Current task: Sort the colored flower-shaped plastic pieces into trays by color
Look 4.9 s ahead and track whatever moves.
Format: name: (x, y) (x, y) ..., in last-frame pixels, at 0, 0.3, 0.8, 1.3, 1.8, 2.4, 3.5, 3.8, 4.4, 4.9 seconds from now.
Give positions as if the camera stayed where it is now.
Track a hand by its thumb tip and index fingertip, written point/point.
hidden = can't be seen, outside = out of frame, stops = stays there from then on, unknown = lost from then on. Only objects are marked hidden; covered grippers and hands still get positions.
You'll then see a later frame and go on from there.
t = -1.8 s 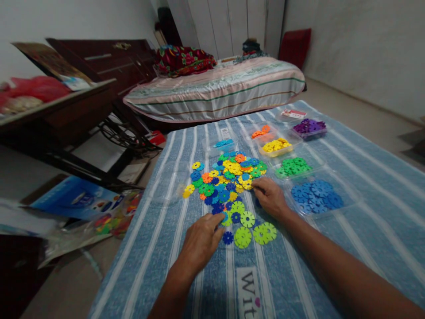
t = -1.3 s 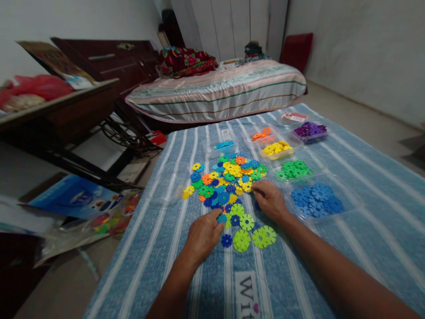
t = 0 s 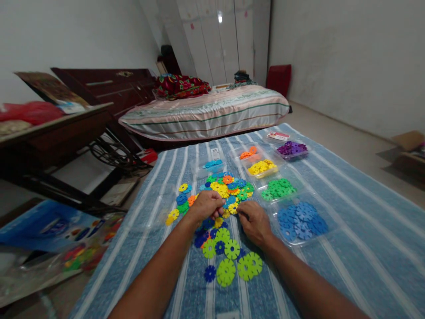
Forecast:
light blue flower piece: (221, 209) (208, 163) hidden hidden hidden hidden hidden hidden hidden hidden
yellow flower piece: (233, 208) (233, 208) (233, 208) (233, 208) (236, 211) (241, 211) (255, 183) hidden hidden hidden
left hand: (225, 201)/(222, 204) (207, 166)/(204, 169) (221, 212)/(222, 213) (233, 217)/(236, 213) (235, 220)/(237, 211) (244, 219)/(244, 210) (258, 195)/(258, 191) (234, 213)/(238, 209) (235, 217)/(236, 213) (230, 202)/(231, 208)
right hand: (242, 213)/(235, 215) (242, 213)/(235, 215) (249, 210)/(241, 203) (250, 209)/(243, 202) (249, 210)/(242, 204) (249, 208)/(242, 202) (249, 209)/(241, 205) stops

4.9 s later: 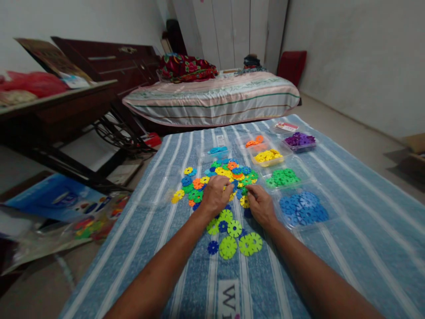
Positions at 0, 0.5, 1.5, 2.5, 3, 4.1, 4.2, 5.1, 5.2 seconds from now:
left hand: (234, 185)/(234, 191) (237, 190)/(241, 187) (232, 192)/(230, 196) (248, 195)/(247, 193) (243, 196)/(241, 194) (247, 186)/(248, 182) (246, 184)/(247, 182) (227, 187)/(227, 189) (217, 193)/(216, 195)

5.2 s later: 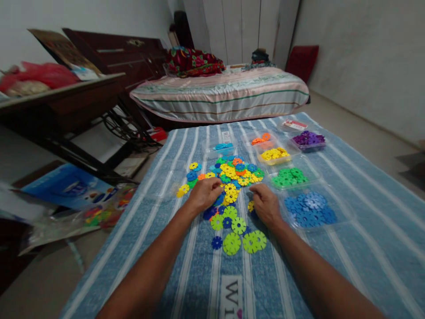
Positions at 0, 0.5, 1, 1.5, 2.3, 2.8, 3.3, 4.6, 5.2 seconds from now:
pile of mixed-color flower pieces: (227, 186) (227, 186) (227, 186) (228, 189) (228, 188) (228, 186) (230, 187) (219, 185) (220, 191)
large lime green flower piece: (232, 244) (232, 244) (232, 244) (232, 244) (232, 244) (232, 244) (232, 244) (215, 223) hidden
left hand: (221, 189)/(221, 191) (185, 191)/(188, 189) (190, 200)/(188, 192) (204, 185)/(198, 179) (208, 169)/(202, 169) (229, 185)/(227, 178) (212, 181)/(212, 179) (203, 178)/(208, 182) (205, 179)/(210, 184)
right hand: (256, 194)/(248, 192) (254, 195)/(250, 193) (253, 197)/(251, 195) (252, 197)/(249, 196) (251, 196)/(247, 196) (251, 195)/(248, 194) (251, 196)/(248, 195) (216, 200)/(215, 186) (228, 217)/(221, 214)

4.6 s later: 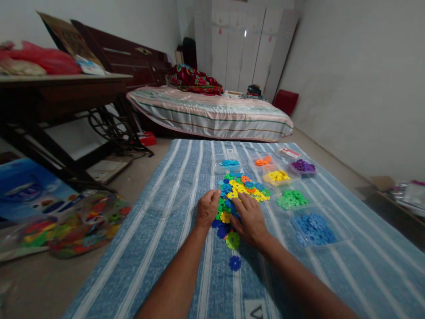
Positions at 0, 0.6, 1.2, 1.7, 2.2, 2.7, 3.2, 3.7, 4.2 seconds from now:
pile of mixed-color flower pieces: (236, 199) (240, 206) (244, 208) stops
yellow flower piece: hidden hidden (251, 222) (256, 224) (266, 222) (277, 174) hidden hidden hidden
right hand: (232, 215)/(231, 201) (245, 233)/(236, 230) (256, 231)/(247, 224) (257, 227)/(253, 225) (267, 226)/(262, 224) (277, 172)/(276, 171) (254, 216)/(257, 216) (256, 216)/(255, 221) (256, 218)/(254, 225)

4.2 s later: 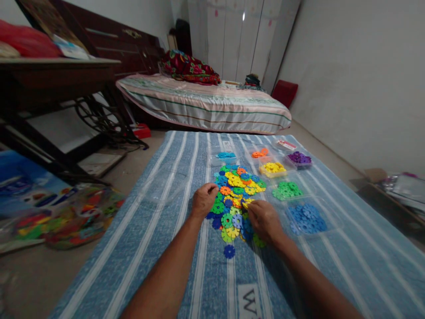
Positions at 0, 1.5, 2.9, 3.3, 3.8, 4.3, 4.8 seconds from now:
yellow flower piece: hidden hidden (251, 200) (254, 189) hidden hidden hidden
right hand: (250, 209)/(248, 216) (251, 205)/(251, 207) (254, 196)/(252, 199) (253, 188)/(250, 187) (249, 216)/(245, 217) (254, 230)/(250, 228) (249, 231)/(246, 230)

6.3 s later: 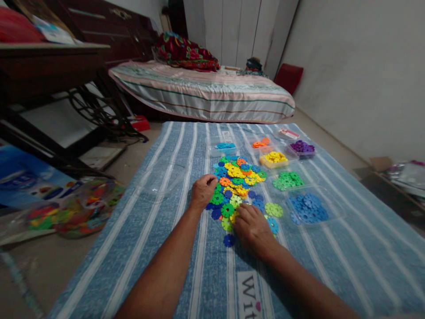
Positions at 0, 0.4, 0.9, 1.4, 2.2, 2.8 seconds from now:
yellow flower piece: (235, 218) (239, 213) (250, 193) hidden hidden hidden
right hand: (236, 221)/(234, 223) (242, 213)/(240, 220) (256, 189)/(258, 196) (239, 204)/(238, 205) (245, 201)/(242, 204) (242, 212)/(241, 214)

